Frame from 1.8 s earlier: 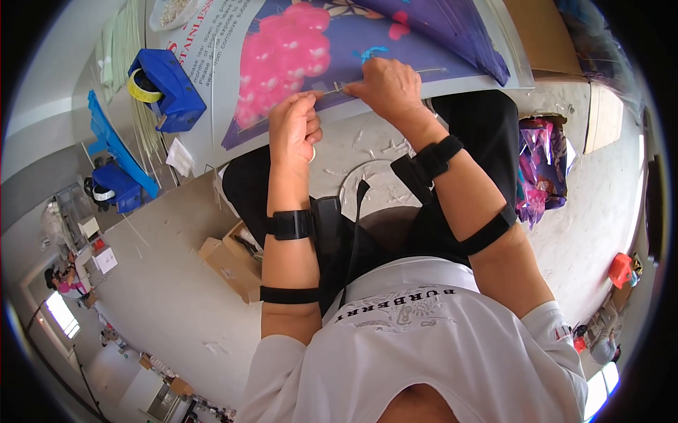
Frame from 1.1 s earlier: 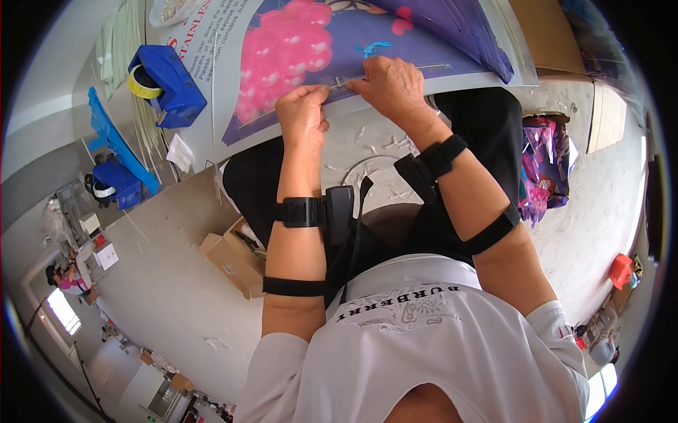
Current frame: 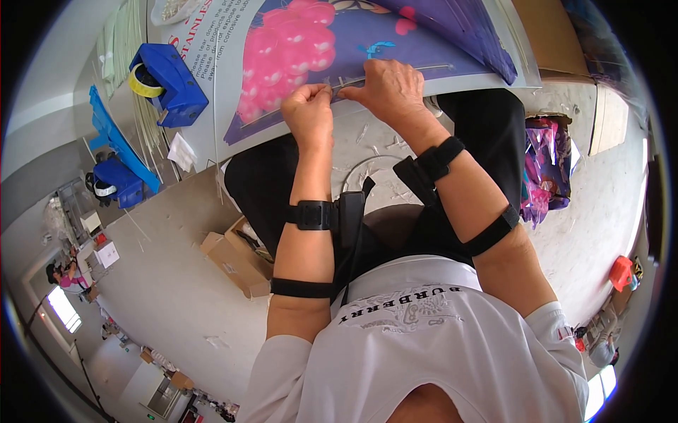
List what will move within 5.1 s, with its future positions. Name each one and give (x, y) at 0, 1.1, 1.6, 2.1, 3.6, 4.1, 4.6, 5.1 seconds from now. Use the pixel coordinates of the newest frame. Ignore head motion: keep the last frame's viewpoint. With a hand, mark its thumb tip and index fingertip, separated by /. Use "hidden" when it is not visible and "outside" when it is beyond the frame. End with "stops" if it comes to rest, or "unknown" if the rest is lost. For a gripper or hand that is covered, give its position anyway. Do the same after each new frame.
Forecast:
purple printed kite sheet: (347, 48) (347, 48) (347, 48) (347, 48) outside outside stops
left hand: (329, 88)/(329, 89) (362, 127)/(334, 78) (300, 131)/(285, 96) (239, 121)/(236, 116) (307, 114)/(298, 102) (304, 116)/(295, 105) (304, 109)/(295, 102) (309, 90)/(308, 76)
right hand: (348, 95)/(371, 83) (366, 118)/(352, 77) (406, 102)/(389, 66) (411, 104)/(391, 66) outside (501, 17)/(501, 18) (418, 39)/(415, 35) (395, 71)/(388, 68)

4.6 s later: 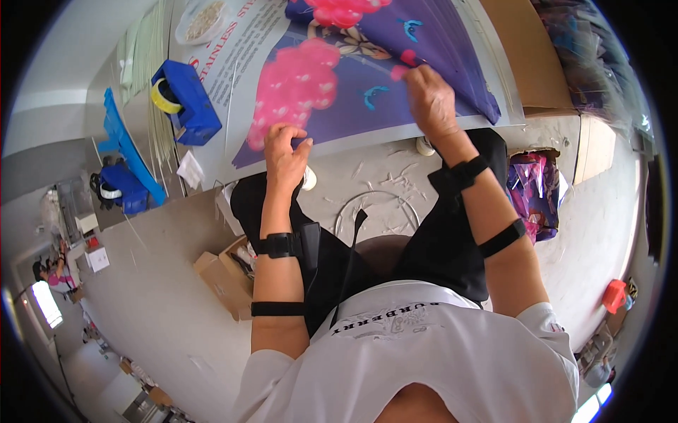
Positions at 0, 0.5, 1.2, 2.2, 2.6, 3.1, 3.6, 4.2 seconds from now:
left hand: (308, 143)/(300, 136) (313, 127)/(314, 113) (311, 135)/(314, 132) (311, 134)/(311, 132) (328, 128)/(330, 126) stops
right hand: (413, 84)/(410, 80) (391, 114)/(385, 110) (387, 120)/(384, 117) (384, 120)/(383, 118) stops

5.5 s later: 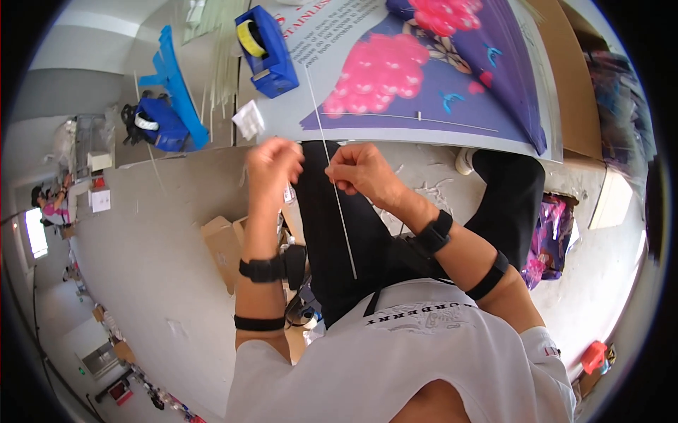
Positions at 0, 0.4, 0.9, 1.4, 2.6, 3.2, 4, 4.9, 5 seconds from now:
plain thin white rod: (329, 169) (307, 175) (305, 172) (304, 176) (296, 97) (298, 87) stops
long strip of clear tape: hidden hidden (261, 92) (312, 216) (294, 183) (297, 190) (295, 189) (403, 157) (415, 163)
left hand: (295, 146)/(297, 150) (254, 75)/(252, 74) (260, 102)/(258, 109) (328, 271)/(328, 274) (324, 290)/(318, 290) (327, 295)/(321, 297) (326, 299)/(321, 299) (295, 218)/(294, 217) (293, 207)/(294, 205)
right hand: (326, 171)/(332, 175) (304, 177)/(310, 181) (299, 173)/(305, 176) (297, 172)/(301, 174) (273, 79)/(274, 79) (268, 84)/(275, 87) (269, 83)/(273, 85) (507, 105)/(506, 104) (520, 132)/(521, 131)

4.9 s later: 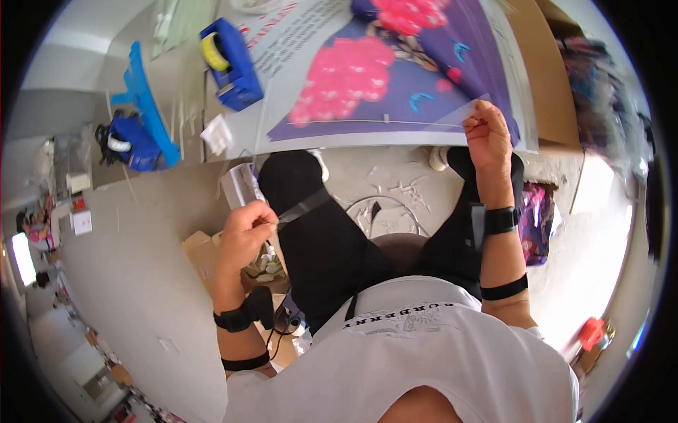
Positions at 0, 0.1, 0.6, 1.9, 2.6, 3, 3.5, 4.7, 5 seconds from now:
long strip of clear tape: (376, 161) (388, 166) (398, 150) (383, 133) (383, 135) (384, 135) (385, 133) (379, 127) (382, 126)
left hand: (271, 228)/(271, 227) (269, 217)/(269, 215) (261, 182)/(264, 177) (261, 138)/(263, 134) (264, 145)/(264, 147) (265, 149)/(264, 150) (271, 141)/(270, 143) unknown
right hand: (482, 103)/(482, 101) (496, 129)/(497, 127) (488, 144)/(494, 132) (478, 133)/(478, 137) (477, 137)/(480, 142) (477, 136)/(479, 139) (479, 130)/(478, 133) (473, 127)/(475, 128) (472, 126)/(474, 129)

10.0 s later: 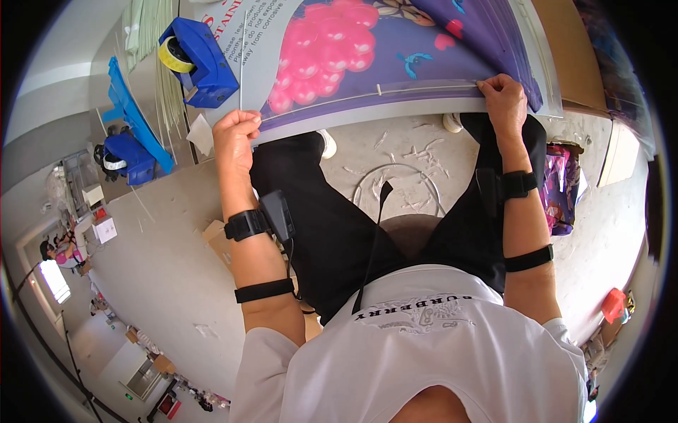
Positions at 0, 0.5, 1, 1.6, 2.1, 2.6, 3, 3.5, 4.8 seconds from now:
left hand: (258, 117)/(256, 118) (255, 114)/(251, 117) (258, 116)/(254, 121) (267, 117)/(264, 117) (267, 116)/(264, 117) (266, 114)/(260, 117) (265, 119)/(254, 123) (264, 118)/(256, 120) (192, 91)/(193, 90)
right hand: (482, 82)/(487, 86) (482, 82)/(487, 86) (481, 83)/(487, 86) (482, 83)/(488, 86) (482, 84)/(488, 87) (482, 83)/(488, 86) (482, 85)/(489, 87) (485, 83)/(491, 85) (442, 109)/(449, 112)

